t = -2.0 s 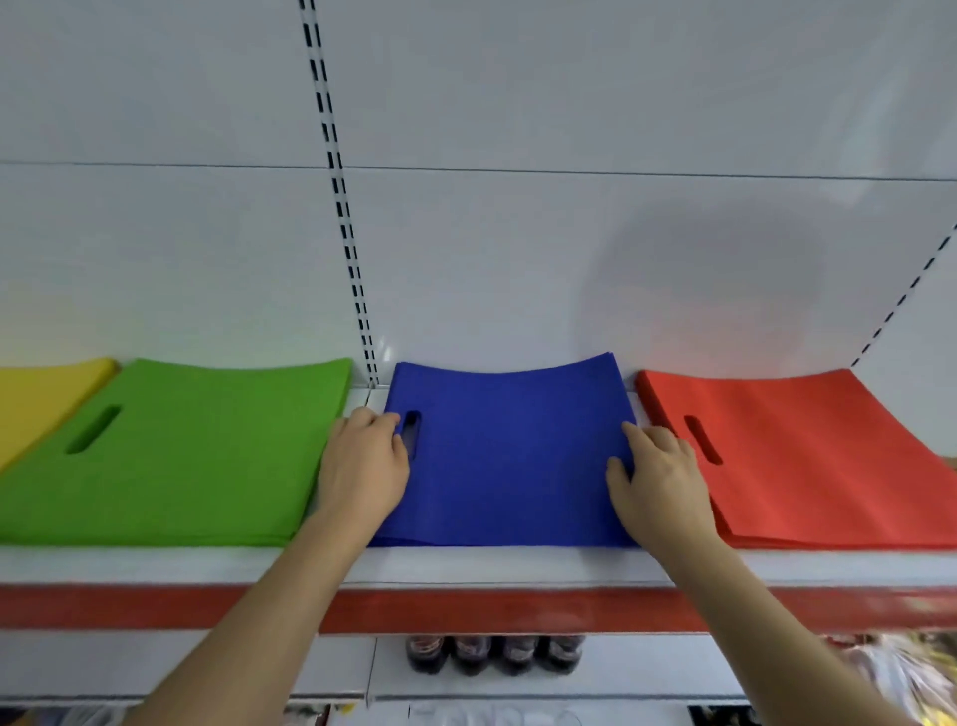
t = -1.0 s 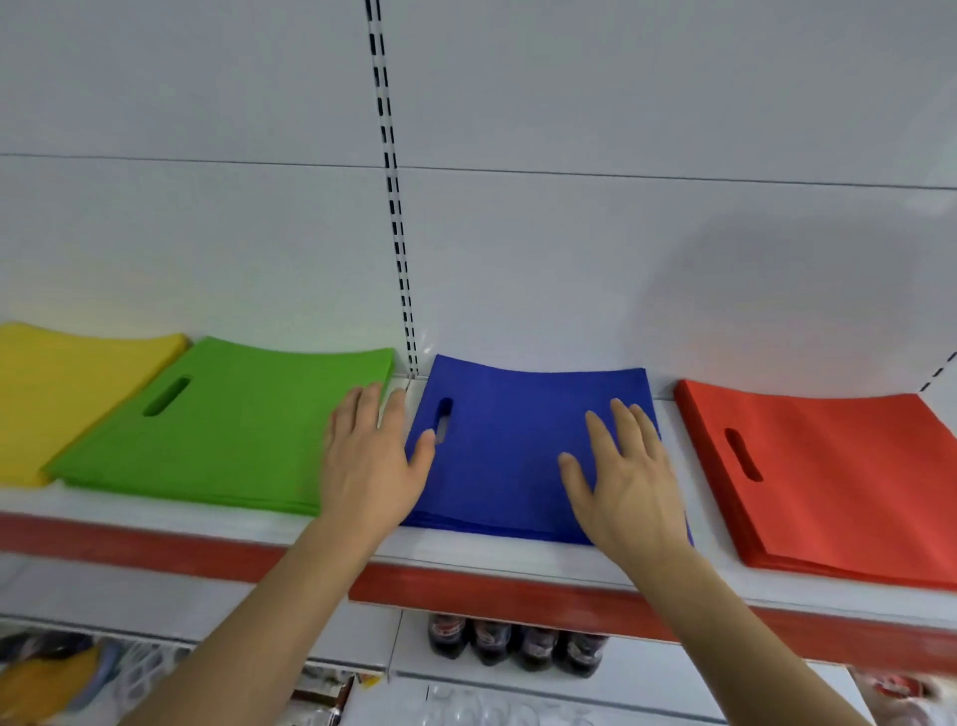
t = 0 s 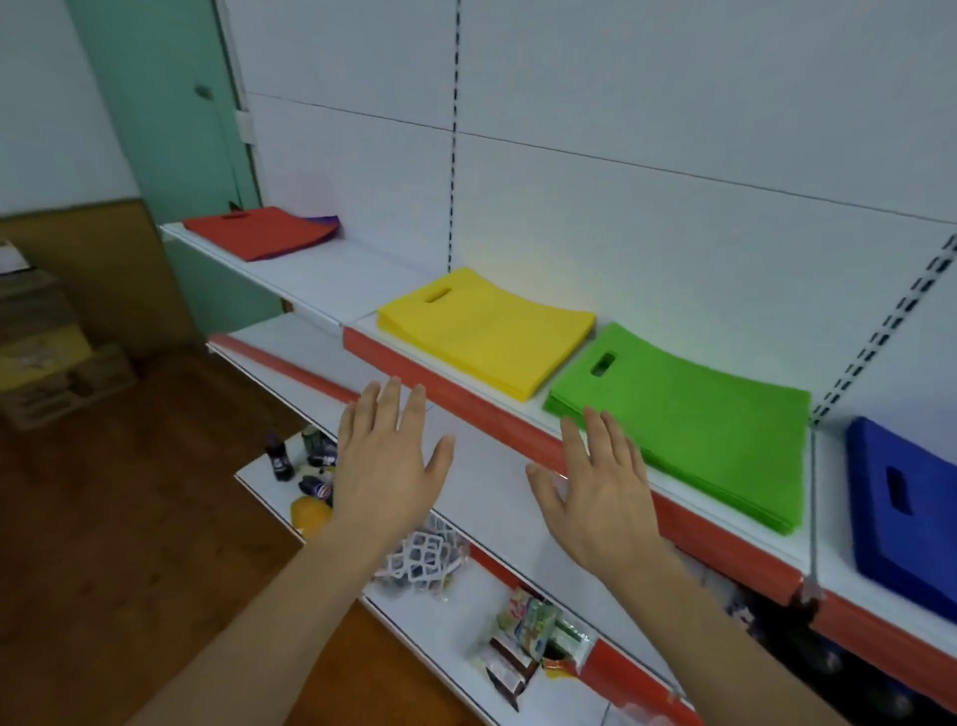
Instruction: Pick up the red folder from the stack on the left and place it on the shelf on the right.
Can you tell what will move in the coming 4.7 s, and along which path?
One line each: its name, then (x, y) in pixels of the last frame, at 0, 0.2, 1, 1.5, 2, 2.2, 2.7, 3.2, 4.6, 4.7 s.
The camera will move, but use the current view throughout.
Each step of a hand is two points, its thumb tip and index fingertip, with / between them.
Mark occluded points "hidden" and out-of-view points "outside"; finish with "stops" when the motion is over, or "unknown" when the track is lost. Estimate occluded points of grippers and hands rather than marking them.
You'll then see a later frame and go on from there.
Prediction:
left hand: (447, 438)/(417, 396) (360, 417)/(331, 380) (187, 310)/(159, 287) (149, 263)/(137, 249) (203, 227)/(199, 215) (214, 223)/(213, 214) (225, 229)/(232, 228) (229, 237)/(241, 230) (231, 204)/(233, 202) (227, 195)/(229, 189)
right hand: (536, 465)/(571, 430) (438, 428)/(471, 393) (259, 318)/(291, 297) (218, 269)/(260, 260) (248, 239)/(284, 235) (252, 235)/(290, 230) (259, 246)/(294, 254) (262, 249)/(294, 257) (302, 262)/(308, 261) (303, 249)/(308, 247)

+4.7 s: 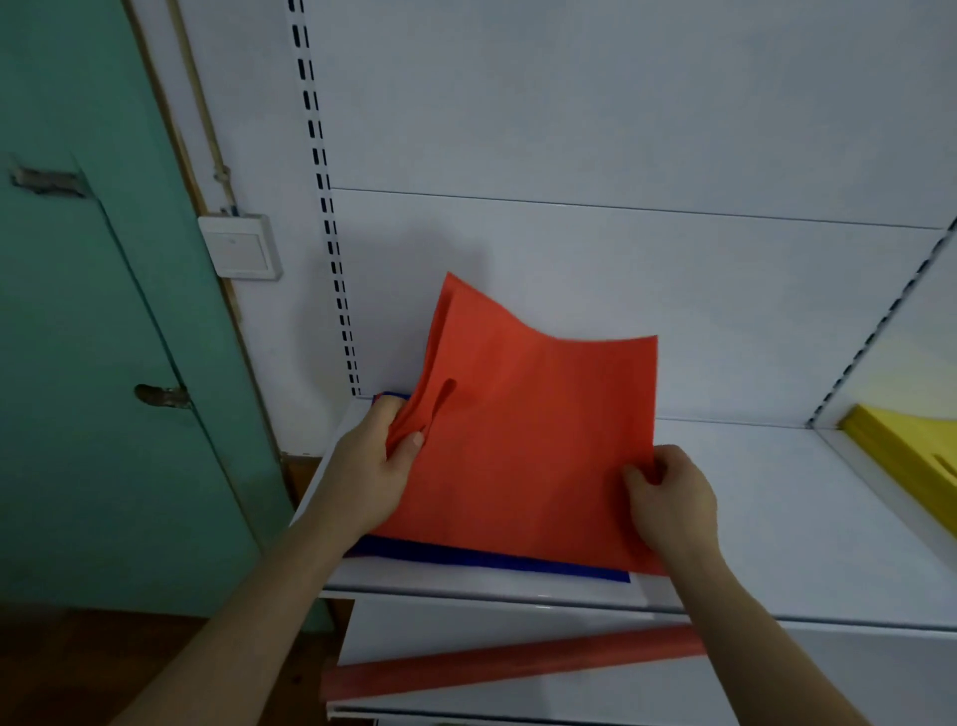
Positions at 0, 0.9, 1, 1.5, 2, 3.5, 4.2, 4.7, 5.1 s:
red bag-like folder: (526, 442) (573, 393) (593, 398) (860, 553) outside outside outside outside outside
left hand: (419, 431)/(422, 418) (433, 407)/(438, 373) (447, 406)/(450, 364) (647, 476)/(660, 416) outside outside outside outside outside
right hand: (630, 474)/(638, 466) (711, 486)/(731, 419) (734, 504)/(741, 444) outside outside unknown

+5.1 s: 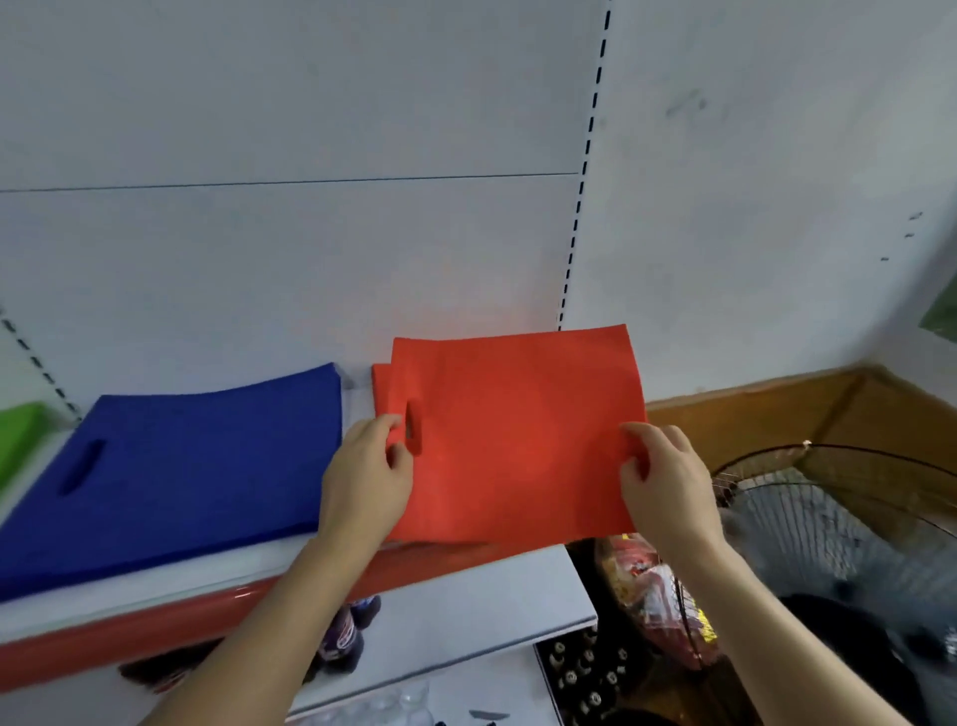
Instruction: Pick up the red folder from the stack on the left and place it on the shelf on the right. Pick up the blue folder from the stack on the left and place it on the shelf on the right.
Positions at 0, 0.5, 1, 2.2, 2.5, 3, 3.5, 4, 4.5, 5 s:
red bag-like folder: (513, 437) (489, 418) (488, 417) (409, 426) stops
left hand: (397, 445)/(399, 418) (395, 433)/(391, 418) (409, 430)/(388, 426) outside outside unknown
right hand: (635, 465)/(627, 428) (592, 424)/(589, 400) (554, 423)/(576, 422) outside/(37, 596) outside outside unknown

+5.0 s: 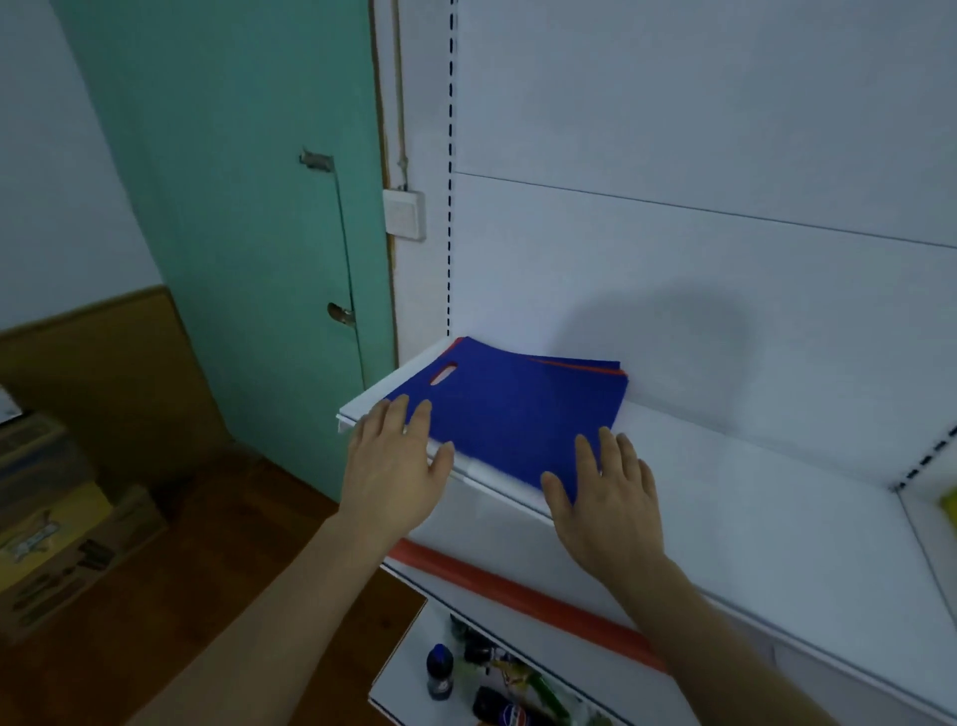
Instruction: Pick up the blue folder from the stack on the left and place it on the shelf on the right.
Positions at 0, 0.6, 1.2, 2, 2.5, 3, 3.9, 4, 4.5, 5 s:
blue bag-like folder: (511, 410) (518, 415) (522, 415) (523, 420) (547, 348) (553, 360) outside outside hidden hidden
left hand: (448, 444)/(423, 404) (451, 414)/(426, 397) (451, 416)/(453, 389) (449, 378)/(446, 372) (447, 344)/(452, 328) (462, 332)/(468, 326) (955, 640)/outside outside outside unknown
right hand: (551, 478)/(584, 444) (530, 441)/(566, 428) (534, 447)/(572, 433) (598, 467)/(625, 442) (628, 419)/(638, 417) (649, 449)/(667, 426) unknown

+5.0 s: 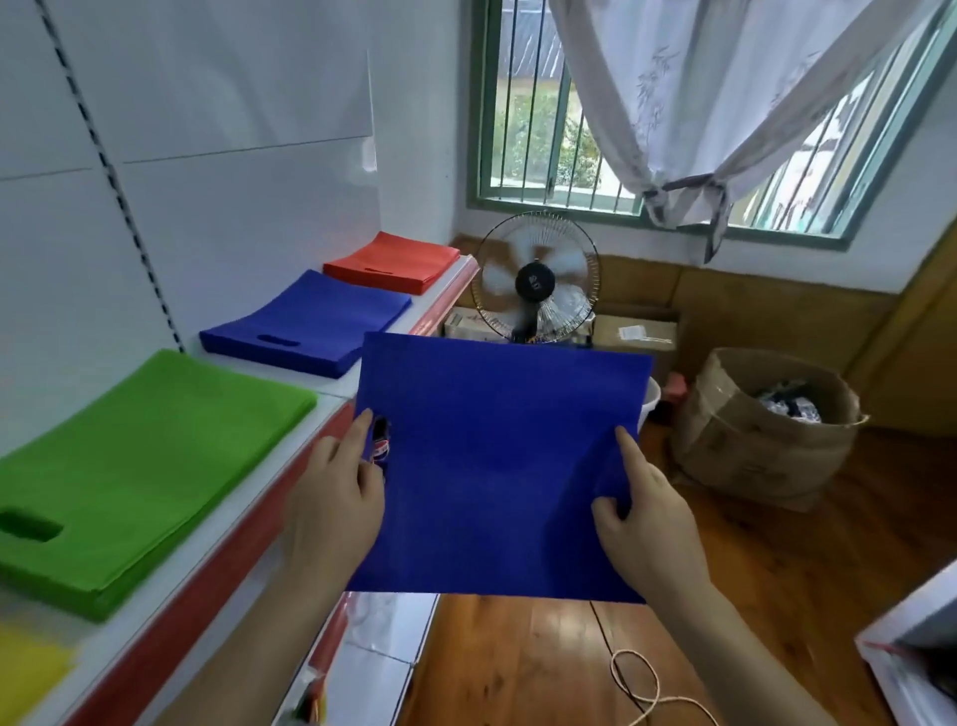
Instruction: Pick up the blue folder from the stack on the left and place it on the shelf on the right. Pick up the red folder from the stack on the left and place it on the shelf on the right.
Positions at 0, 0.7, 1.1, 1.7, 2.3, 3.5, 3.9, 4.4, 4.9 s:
blue bag-like folder: (498, 467) (484, 293) (399, 269) (340, 309) (273, 339) stops
left hand: (365, 462)/(364, 412) (373, 342)/(359, 313) (310, 328)/(293, 307) (276, 355)/(256, 357) (291, 343)/(256, 354) outside unknown
right hand: (605, 494)/(629, 426) (525, 335)/(528, 292) (443, 289)/(434, 257) (368, 302)/(355, 292) (358, 309)/(349, 294) (247, 639)/(154, 613) outside unknown

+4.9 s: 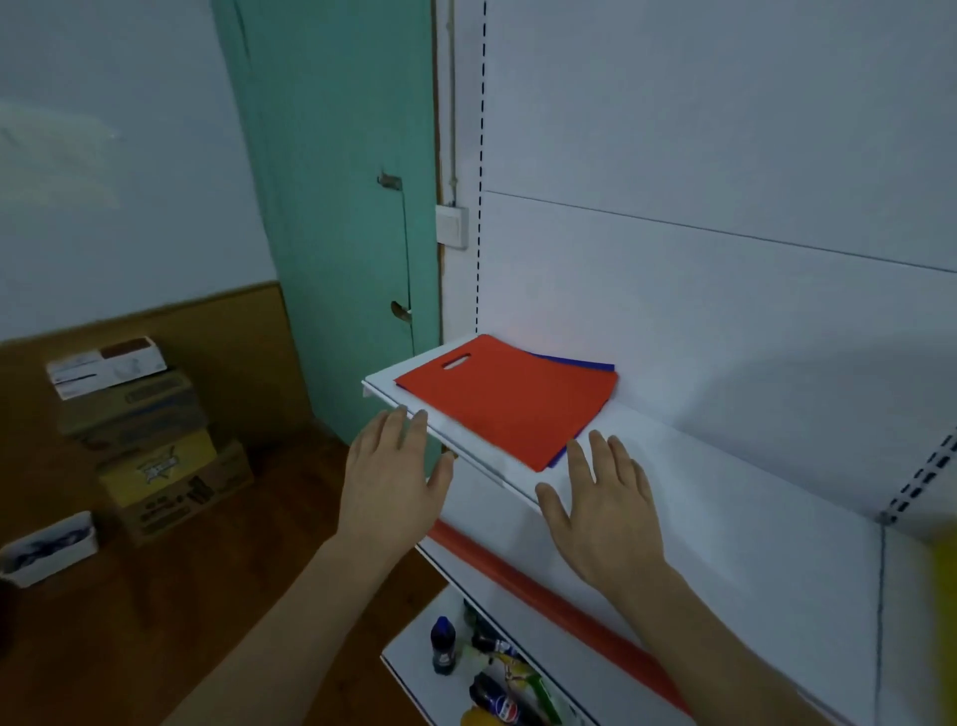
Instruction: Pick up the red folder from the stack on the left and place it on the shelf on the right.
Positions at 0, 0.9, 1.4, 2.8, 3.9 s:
red bag-like folder: (508, 395) (513, 401) (520, 403) (539, 346) (614, 483)
left hand: (447, 455)/(422, 415) (456, 389)/(443, 366) (459, 393)/(463, 378) (475, 345)/(474, 314) (537, 392)/(553, 359)
right hand: (546, 489)/(578, 456) (525, 424)/(558, 434) (536, 432)/(568, 440) (598, 412)/(605, 403) (656, 681)/(708, 629)

